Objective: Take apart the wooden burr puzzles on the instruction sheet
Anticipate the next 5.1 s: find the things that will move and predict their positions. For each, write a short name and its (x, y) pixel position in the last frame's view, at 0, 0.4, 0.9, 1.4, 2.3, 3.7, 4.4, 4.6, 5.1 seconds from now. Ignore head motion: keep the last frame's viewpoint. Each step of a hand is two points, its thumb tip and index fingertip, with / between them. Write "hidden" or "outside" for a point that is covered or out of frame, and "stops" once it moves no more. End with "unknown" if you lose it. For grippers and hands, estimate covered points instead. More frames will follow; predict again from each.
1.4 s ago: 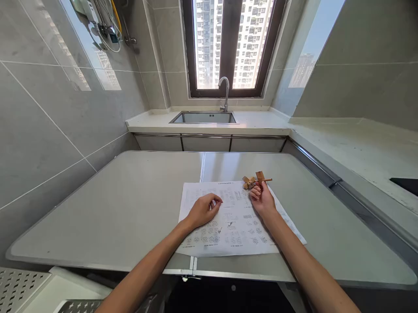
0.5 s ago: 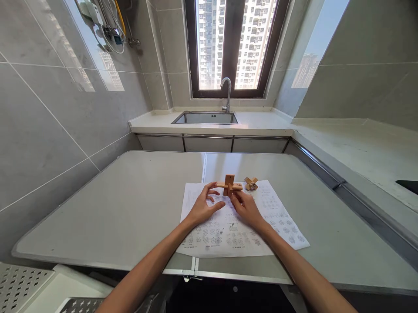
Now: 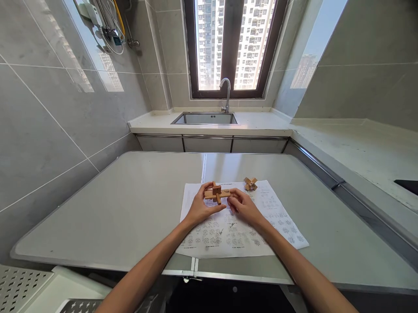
flat wooden puzzle piece with side notch: (217, 190) (219, 193) (220, 192) (220, 190) (220, 194) (191, 187) (188, 190) stops
flat wooden puzzle piece with slot: (217, 197) (220, 199) (221, 199) (220, 198) (221, 187) (222, 191) (218, 197) stops
left hand: (225, 207)/(215, 184) (228, 212)/(218, 186) (229, 214)/(218, 186) (228, 209)/(217, 184) (223, 201)/(222, 194) (188, 187)/(188, 187) (223, 216)/(217, 181) (222, 213)/(217, 184) (222, 211)/(216, 183)
right hand: (228, 196)/(226, 197) (228, 194)/(232, 206) (229, 192)/(231, 205) (230, 191)/(234, 203) (231, 189)/(233, 201) (233, 188)/(235, 201) (229, 193)/(232, 206) (229, 192)/(232, 205) (235, 189)/(238, 202)

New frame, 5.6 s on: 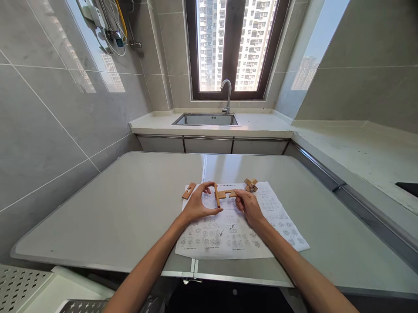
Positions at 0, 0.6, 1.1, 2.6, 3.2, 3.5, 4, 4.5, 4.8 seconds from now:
flat wooden puzzle piece with slot: (217, 196) (216, 195) (215, 194) (216, 204) (202, 191) (196, 189) (194, 190) stops
flat wooden puzzle piece with T-shaped cutout: (226, 194) (227, 194) (227, 193) (224, 208) (213, 193) (206, 190) stops
left hand: (221, 211)/(216, 184) (221, 210)/(214, 185) (221, 210)/(213, 185) (220, 219)/(224, 194) (210, 201)/(216, 191) (203, 195)/(209, 187) (206, 197)/(213, 186) (213, 204)/(220, 207) (214, 210)/(218, 215)
right hand: (236, 189)/(240, 203) (236, 189)/(240, 203) (237, 189)/(240, 202) (229, 197)/(227, 198) (225, 204)/(222, 202) (226, 204)/(223, 203) (226, 204)/(222, 203) (229, 195)/(228, 197) (241, 190)/(249, 186)

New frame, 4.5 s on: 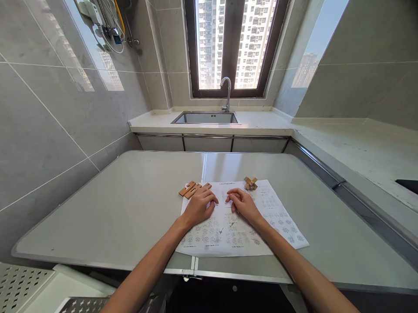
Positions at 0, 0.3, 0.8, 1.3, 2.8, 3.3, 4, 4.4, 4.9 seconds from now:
small blocky wooden burr puzzle: (251, 183) (251, 182) (248, 183) (223, 192) (224, 203) (223, 201) stops
left hand: (213, 202)/(219, 205) (214, 208)/(218, 213) (214, 208)/(218, 213) (222, 201)/(219, 189) (230, 215)/(227, 195) (230, 214)/(229, 194) (230, 215)/(230, 192) (228, 211)/(225, 189) (222, 196)/(221, 197)
right hand: (229, 194)/(228, 195) (240, 188)/(249, 184) (244, 188)/(248, 182) (230, 193)/(227, 193) (223, 208)/(227, 204) (224, 207)/(226, 202) (231, 195)/(217, 197) (230, 193)/(220, 196) (219, 208)/(225, 194)

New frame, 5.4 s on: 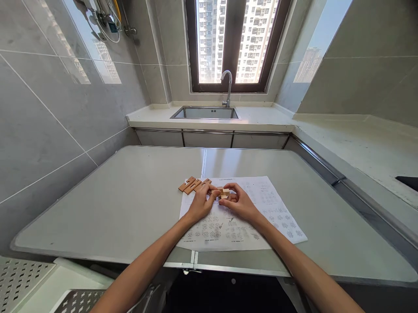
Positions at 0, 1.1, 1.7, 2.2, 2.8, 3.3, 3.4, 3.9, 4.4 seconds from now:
left hand: (219, 190)/(218, 194) (216, 185)/(218, 191) (216, 185)/(216, 194) (216, 186)/(219, 195) (220, 192)/(217, 183) (222, 202)/(220, 191) (221, 207)/(221, 192) (226, 210)/(222, 191) (224, 206)/(219, 189)
right hand: (219, 202)/(224, 190) (222, 198)/(221, 198) (223, 197)/(225, 200) (224, 195)/(221, 198) (234, 188)/(237, 193) (231, 196)/(236, 198) (230, 196)/(233, 198) (232, 201)/(234, 198) (232, 207)/(224, 204)

